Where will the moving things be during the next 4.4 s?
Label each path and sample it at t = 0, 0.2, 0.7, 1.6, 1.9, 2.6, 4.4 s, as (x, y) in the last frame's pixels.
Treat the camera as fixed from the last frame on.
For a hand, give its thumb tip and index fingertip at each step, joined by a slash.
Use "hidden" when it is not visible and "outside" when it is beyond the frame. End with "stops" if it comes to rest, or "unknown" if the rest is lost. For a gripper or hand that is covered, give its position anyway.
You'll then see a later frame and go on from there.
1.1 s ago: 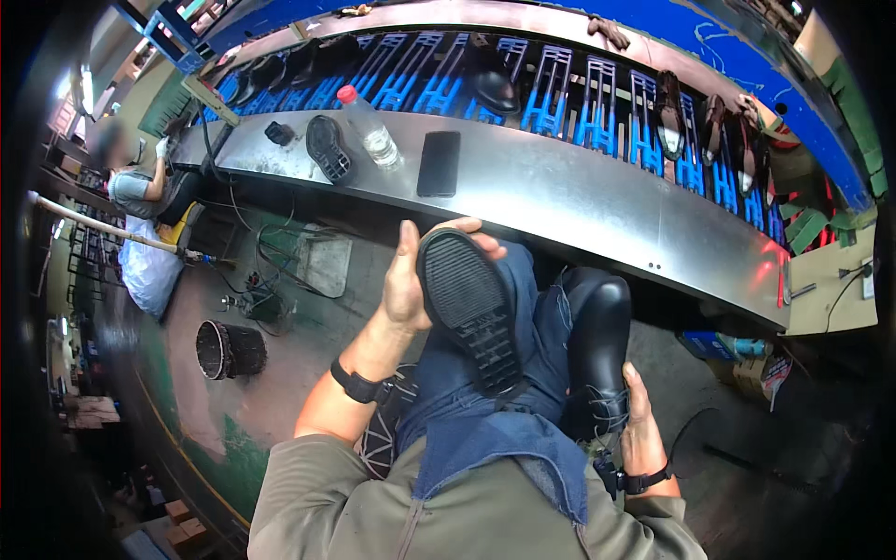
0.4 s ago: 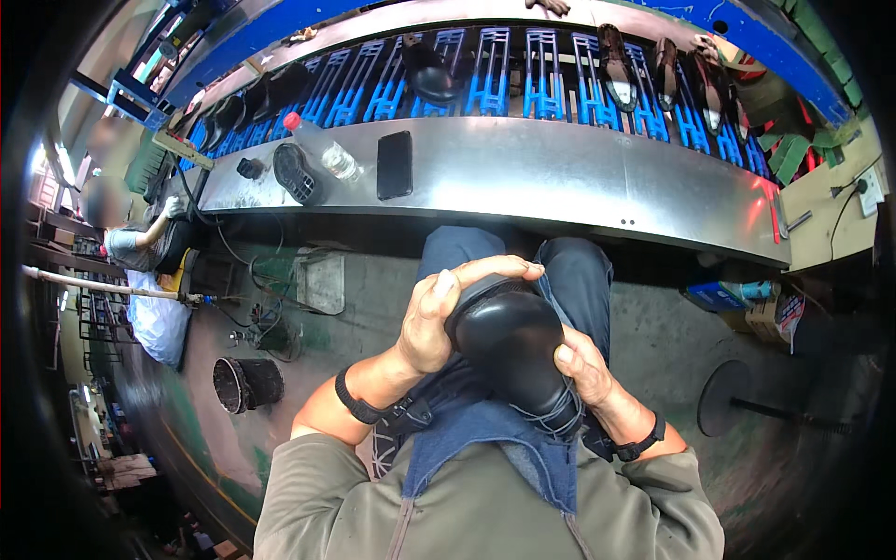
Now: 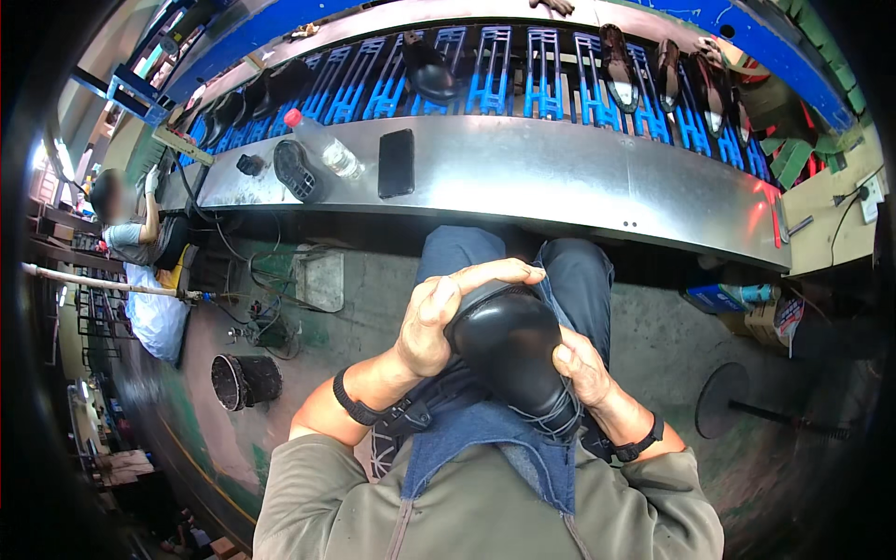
black leather lace-up shoe: (514, 350) (513, 355) (526, 360) (459, 327) (462, 328) (494, 298) (543, 311)
black rubber shoe sole: (483, 294) (485, 299) (498, 307) (504, 285) (507, 299) (497, 271) hidden
left hand: (439, 282)/(522, 273) (445, 288)/(527, 279) (506, 362)/(508, 271) (421, 276)/(475, 255) (428, 274)/(484, 274) (444, 317)/(453, 265) (471, 257)/(486, 166)
right hand: (553, 349)/(520, 329) (557, 348)/(522, 327) (563, 356)/(523, 339) (467, 314)/(492, 252) (497, 344)/(514, 295) (483, 272)/(489, 197) (635, 258)/(613, 193)

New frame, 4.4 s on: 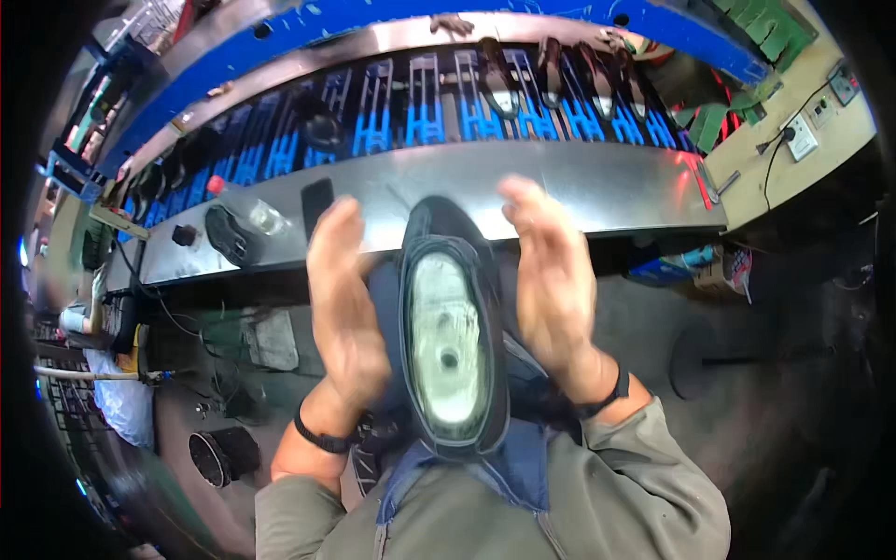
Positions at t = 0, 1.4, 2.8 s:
black leather lace-up shoe: (451, 329) (432, 305) (511, 115)
left hand: (372, 297)/(376, 212) (407, 278)/(425, 273) (407, 127)/(394, 99)
right hand: (524, 262)/(495, 207) (479, 305)/(483, 268) (532, 122)/(531, 113)

